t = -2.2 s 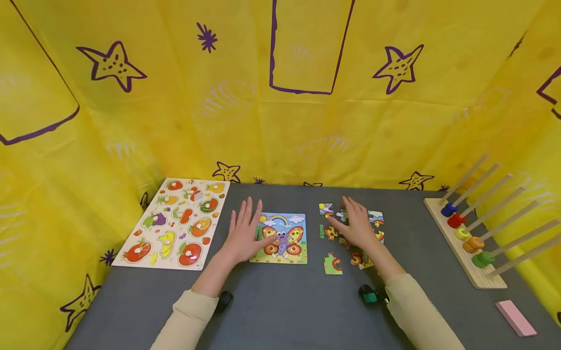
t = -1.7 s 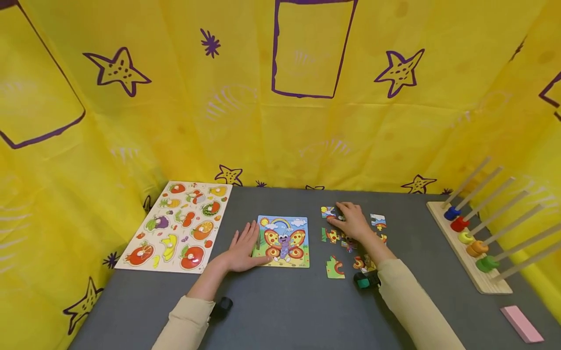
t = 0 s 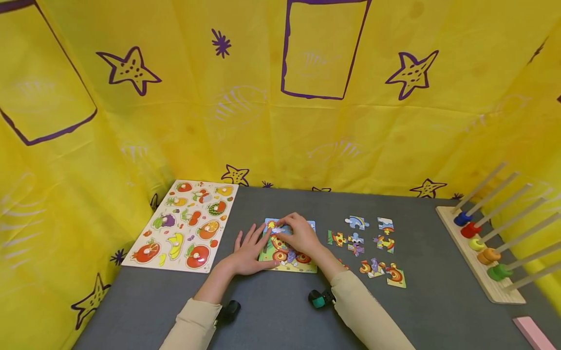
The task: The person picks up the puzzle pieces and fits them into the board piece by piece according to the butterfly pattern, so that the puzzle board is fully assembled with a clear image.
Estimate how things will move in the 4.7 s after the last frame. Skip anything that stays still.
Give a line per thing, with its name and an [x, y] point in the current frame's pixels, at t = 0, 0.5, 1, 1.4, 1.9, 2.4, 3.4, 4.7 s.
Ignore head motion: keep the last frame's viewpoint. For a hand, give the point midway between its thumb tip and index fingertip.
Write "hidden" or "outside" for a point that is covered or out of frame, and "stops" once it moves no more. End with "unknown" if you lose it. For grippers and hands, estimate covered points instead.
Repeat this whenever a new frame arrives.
rainbow puzzle piece: [356, 223] [356, 223] [356, 223] [356, 223] [356, 221] [356, 222] [354, 220] [289, 227]
right hand: [273, 231] [275, 230] [277, 230] [293, 223] [352, 221] [355, 222] [353, 218] [287, 225]

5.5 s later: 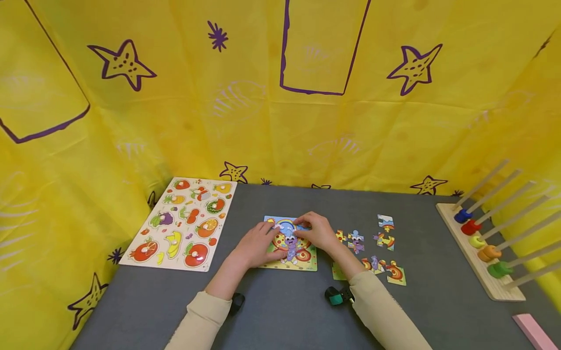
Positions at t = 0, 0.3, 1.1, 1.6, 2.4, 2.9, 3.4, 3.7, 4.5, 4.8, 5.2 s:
cloud corner puzzle piece: [386, 222] [386, 222] [386, 222] [386, 221] [369, 219] [319, 224] [307, 225] stops
left hand: [280, 242] [284, 241] [291, 242] [291, 242] [292, 244] [292, 244] [295, 246] stops
right hand: [291, 230] [292, 230] [343, 217] [387, 220] [374, 214] [322, 220] [305, 224] [304, 225] [302, 232] [305, 229] [335, 232]

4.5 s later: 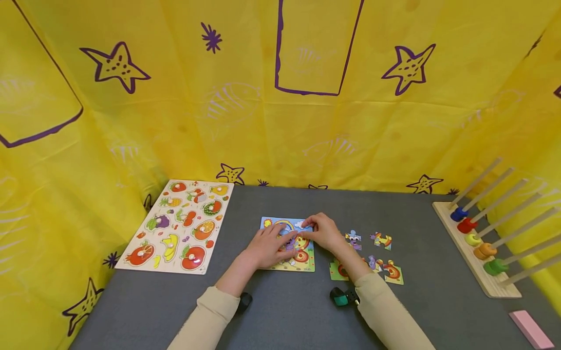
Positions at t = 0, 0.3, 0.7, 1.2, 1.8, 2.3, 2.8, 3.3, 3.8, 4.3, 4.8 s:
tree and wing puzzle piece: [333, 237] [333, 237] [333, 237] [335, 235] [313, 235] [280, 241] [271, 239] stops
left hand: [294, 244] [295, 241] [294, 242] [268, 251] [264, 254] [265, 254] [265, 256] [265, 256] [266, 255] stops
right hand: [299, 233] [302, 230] [332, 232] [336, 238] [318, 233] [283, 239] [274, 239] [274, 239] [272, 244] [278, 245] [333, 238]

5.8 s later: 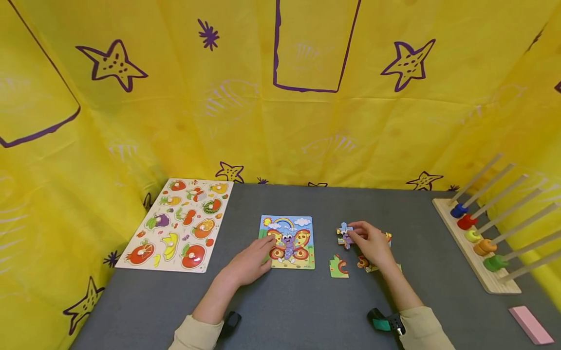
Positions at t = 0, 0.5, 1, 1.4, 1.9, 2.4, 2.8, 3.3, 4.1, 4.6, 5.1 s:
butterfly face puzzle piece: [345, 235] [304, 239] [288, 241] stops
yellow wing puzzle piece: [387, 237] [387, 237] [387, 237] [387, 237] [387, 237] [387, 237] [387, 237] [380, 235] [379, 235] [323, 238] [303, 239]
left hand: [270, 253] [270, 253] [273, 253] [272, 254] [273, 254] [277, 253] [282, 251] stops
right hand: [347, 232] [308, 235] [287, 236] [286, 237] [286, 236] [287, 236] [303, 229] [366, 232] [386, 236] [327, 234] [303, 236]

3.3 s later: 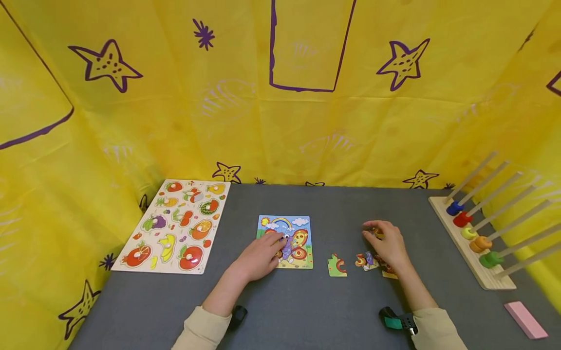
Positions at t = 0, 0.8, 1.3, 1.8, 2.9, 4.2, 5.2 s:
yellow wing puzzle piece: [378, 233] [377, 234] [321, 237] [300, 238] stops
green corner puzzle piece: [337, 266] [337, 266] [337, 266] [337, 266] [337, 266] [332, 267] [267, 254]
left hand: [280, 251] [280, 252] [280, 251] [282, 251] [282, 250] [267, 281] unknown
right hand: [363, 230] [383, 234] [325, 233] [301, 236] [301, 242] [331, 266] [268, 251]

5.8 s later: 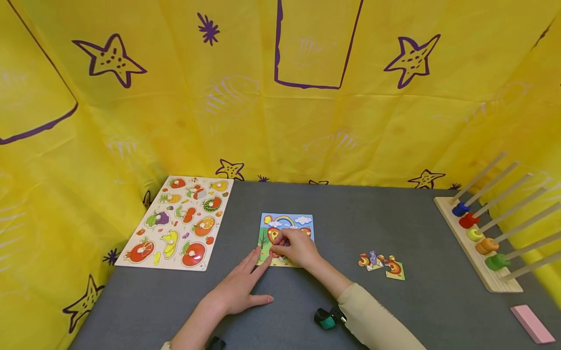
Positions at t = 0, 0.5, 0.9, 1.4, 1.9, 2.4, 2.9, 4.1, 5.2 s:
butterfly body puzzle piece: [371, 260] [371, 260] [371, 260] [371, 260] [372, 260] [369, 259] [316, 253] [285, 255] [290, 256]
left hand: [269, 280] [270, 282] [271, 276] [270, 272] [270, 271] [269, 271] [269, 267] [271, 269] [286, 269]
right hand: [270, 249] [269, 247] [277, 244] [334, 251] [372, 261] [370, 256] [317, 249] [287, 252] [288, 258]

